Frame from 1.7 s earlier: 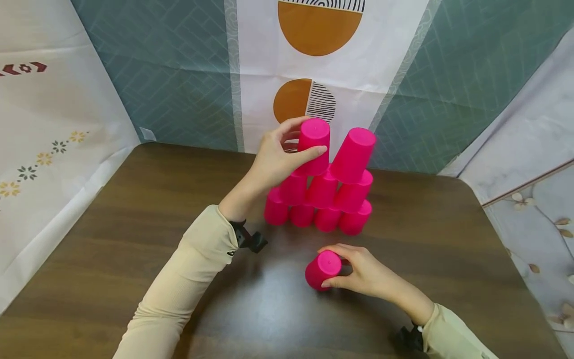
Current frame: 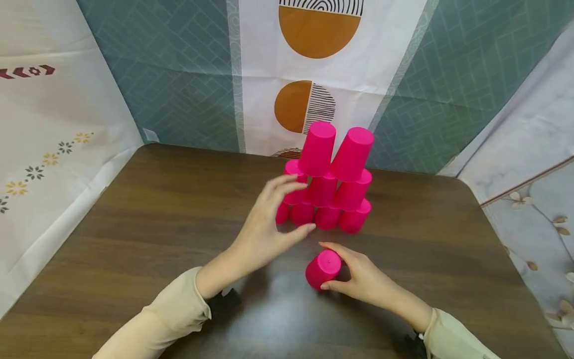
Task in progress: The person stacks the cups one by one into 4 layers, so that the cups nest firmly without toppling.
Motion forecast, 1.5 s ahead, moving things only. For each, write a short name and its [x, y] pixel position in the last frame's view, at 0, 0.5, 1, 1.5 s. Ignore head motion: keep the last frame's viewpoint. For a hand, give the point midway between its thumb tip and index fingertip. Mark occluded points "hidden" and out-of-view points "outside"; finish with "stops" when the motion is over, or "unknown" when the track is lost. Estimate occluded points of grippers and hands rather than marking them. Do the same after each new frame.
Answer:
pink plastic cup: [323, 269] [319, 270] [331, 247] [363, 159]
left hand: [307, 207] [315, 272] [326, 245] [353, 162]
right hand: [319, 266] [319, 269] [339, 248] [375, 167]

